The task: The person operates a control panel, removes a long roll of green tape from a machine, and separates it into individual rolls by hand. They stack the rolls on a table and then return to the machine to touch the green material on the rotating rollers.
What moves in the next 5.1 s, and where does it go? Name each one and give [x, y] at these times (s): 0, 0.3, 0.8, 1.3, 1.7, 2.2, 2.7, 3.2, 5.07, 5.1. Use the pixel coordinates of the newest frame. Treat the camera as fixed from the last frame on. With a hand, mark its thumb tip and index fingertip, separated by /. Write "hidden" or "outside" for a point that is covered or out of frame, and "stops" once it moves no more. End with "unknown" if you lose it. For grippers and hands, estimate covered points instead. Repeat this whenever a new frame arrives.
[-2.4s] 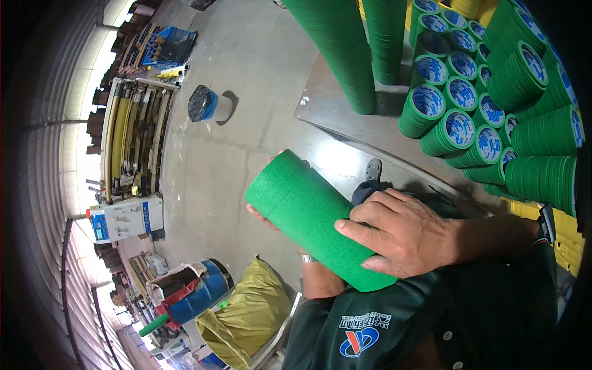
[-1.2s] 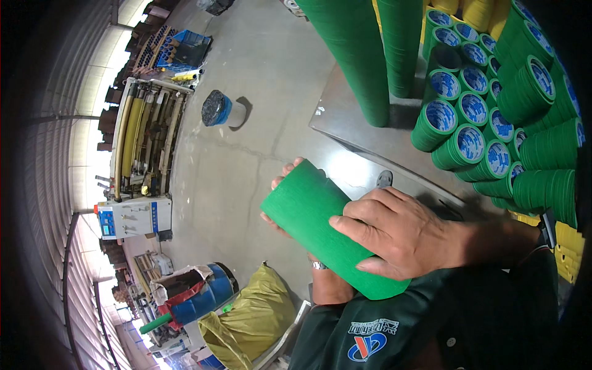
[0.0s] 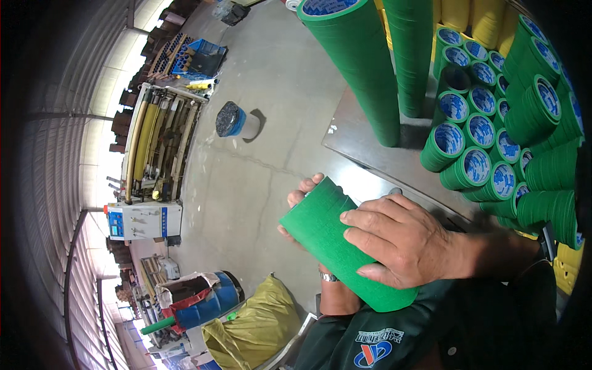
stack of green tape rolls: [347, 245] [351, 242] [354, 240] [364, 237] [366, 221] [472, 171] [528, 143] [536, 146] [542, 147] [542, 147]
left hand: [275, 229]/[302, 203] [277, 228]/[308, 204] [282, 224]/[311, 202] [293, 207]/[316, 184] [326, 201]/[333, 184] [443, 142]/[450, 124] [495, 173]/[493, 143] [499, 176]/[495, 151] [503, 181]/[512, 139] [503, 181]/[512, 138]
right hand: [367, 272]/[351, 234] [361, 262]/[339, 214] [361, 254]/[346, 212] [364, 250]/[345, 200] [385, 266]/[364, 236] [505, 170]/[508, 132] [553, 131]/[559, 126] [561, 128]/[569, 122] [554, 182]/[562, 169] [554, 183]/[561, 169]

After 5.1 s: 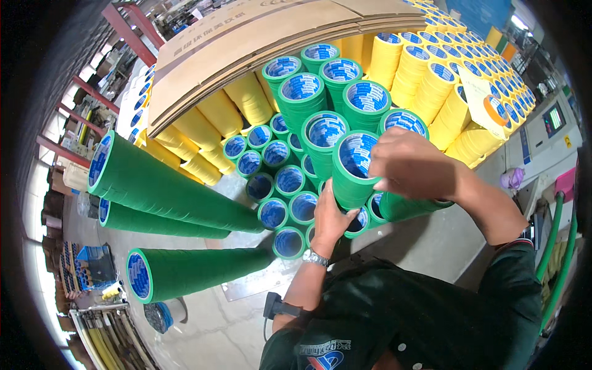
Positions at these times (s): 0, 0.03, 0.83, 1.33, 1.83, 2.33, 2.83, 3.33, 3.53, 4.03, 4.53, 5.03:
stack of green tape rolls: [355, 170] [355, 170] [373, 153] stops
tall stack of green tape rolls: [196, 271] [196, 271] [196, 271] [183, 261] [212, 245] [203, 251] [202, 250] [204, 249] [303, 221] [396, 199] [378, 196] [382, 195]
left hand: [357, 211]/[334, 178] [356, 211]/[334, 178] [268, 290]/[256, 288] [272, 264]/[268, 260] [286, 262]/[269, 250] [274, 262]/[252, 250] [269, 264]/[249, 253] [296, 262]/[275, 249] [335, 254]/[319, 232] [370, 237]/[359, 208] [364, 239]/[357, 222] [366, 244]/[335, 208]
right hand: [384, 191]/[380, 178] [385, 191]/[380, 178] [302, 198]/[247, 135] [184, 281]/[163, 275] [223, 272]/[213, 265] [213, 265]/[208, 258] [217, 264]/[211, 256] [266, 266]/[259, 261] [352, 250]/[350, 240] [438, 237]/[438, 217] [421, 232]/[420, 223] [411, 238]/[410, 218]

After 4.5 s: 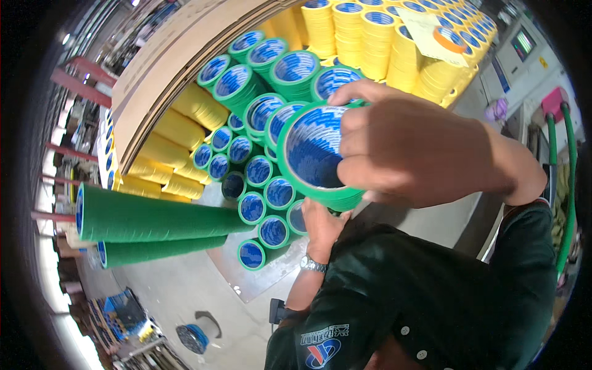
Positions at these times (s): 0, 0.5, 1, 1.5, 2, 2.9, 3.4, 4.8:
tall stack of green tape rolls: [326, 162] [329, 158] [400, 163] [369, 172] [349, 175] [341, 174] [339, 175] [333, 174]
short stack of green tape rolls: hidden hidden [313, 158] [301, 168] [230, 153] [249, 105] [259, 107] [259, 107]
left hand: [348, 208]/[335, 193] [344, 213]/[301, 186] [361, 205]/[241, 153] [344, 202]/[229, 158] [266, 166]/[179, 163] [273, 126]/[211, 107] [250, 131]/[232, 99] [277, 210]/[244, 186]
right hand: [378, 188]/[370, 179] [363, 198]/[353, 177] [406, 196]/[408, 174] [372, 224]/[361, 193] [374, 223]/[360, 193] [372, 205]/[369, 190] [370, 208]/[365, 195] [353, 207]/[357, 195]

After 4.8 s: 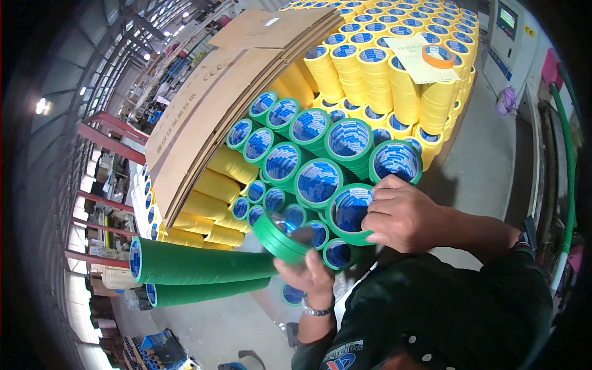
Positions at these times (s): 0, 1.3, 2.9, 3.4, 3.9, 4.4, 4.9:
tall stack of green tape rolls: [354, 215] [373, 219] stops
small stack of green tape rolls: [281, 237] [330, 178] [332, 183] stops
stack of green tape rolls: [169, 263] [169, 263] [180, 238] [165, 250] [169, 247] [151, 223] [188, 157]
stack of green tape rolls: [240, 266] [240, 266] [248, 255] [234, 259] [235, 256] [221, 233] [246, 189]
left hand: [311, 251]/[281, 235] [288, 281]/[281, 280] [302, 262]/[291, 255] [289, 262]/[262, 253] [281, 266]/[259, 256] [273, 240]/[249, 231] [291, 205]/[269, 192]
right hand: [374, 240]/[375, 230] [363, 197]/[356, 185] [168, 261]/[151, 248] [166, 260]/[158, 248] [159, 252]/[148, 241] [147, 240]/[139, 232] [183, 162]/[177, 152]

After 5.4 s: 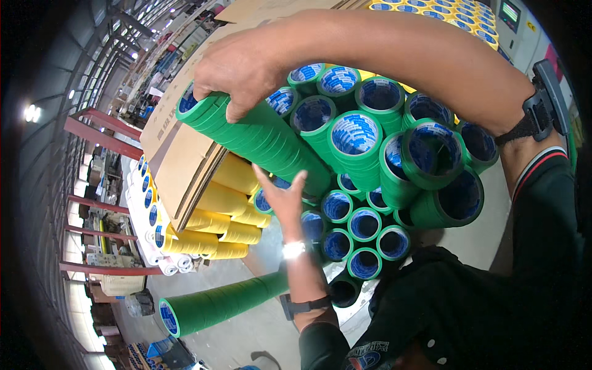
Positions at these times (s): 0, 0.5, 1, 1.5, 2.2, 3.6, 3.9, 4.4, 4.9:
stack of green tape rolls: [231, 122] [237, 124] [238, 123] [204, 172] [325, 189] stops
stack of green tape rolls: [301, 166] [315, 185] [315, 185] [315, 185] [315, 185] [258, 161] [259, 160] [261, 159] [263, 156]
left hand: [305, 172]/[260, 160] [286, 156]/[252, 138] [278, 157]/[253, 136] [273, 182]/[232, 176] [347, 214]/[317, 192] [276, 171]/[254, 164] [217, 156]/[234, 151] [206, 161]/[226, 156] [295, 181]/[270, 167]
right hand: [237, 118]/[224, 101] [231, 117]/[219, 102] [229, 114]/[218, 101] [257, 184]/[245, 172] [350, 183]/[350, 183] [286, 146]/[281, 139] stops

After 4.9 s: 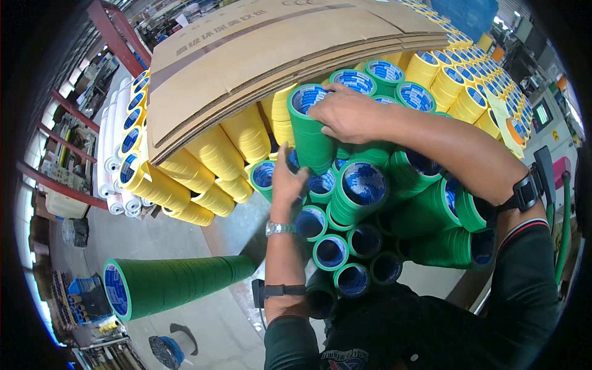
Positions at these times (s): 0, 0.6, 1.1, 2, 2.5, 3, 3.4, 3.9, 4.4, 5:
small stack of green tape rolls: [475, 209] [475, 209] [475, 209] [475, 209] [475, 209] [475, 209] [475, 209] [475, 209] [477, 202] [476, 183]
stack of green tape rolls: [358, 191] [358, 191] [358, 191] [353, 184] [343, 178] [330, 166] [330, 168] [325, 157] [328, 156] [334, 156]
left hand: [307, 168]/[286, 143] [320, 170]/[301, 145] [291, 169]/[280, 144] [349, 217]/[325, 187] [349, 211]/[320, 178] [338, 203]/[306, 175] [334, 205]/[307, 175] [339, 193]/[305, 167] [341, 190]/[298, 159] [344, 166]/[303, 137]
right hand: [326, 131]/[321, 120] [325, 129]/[318, 118] [336, 80]/[315, 50] [486, 124]/[475, 90] [480, 130]/[471, 98] [475, 133]/[468, 102] [475, 133]/[468, 103] [470, 137]/[463, 108] [485, 230]/[490, 202] [484, 219]/[489, 207]

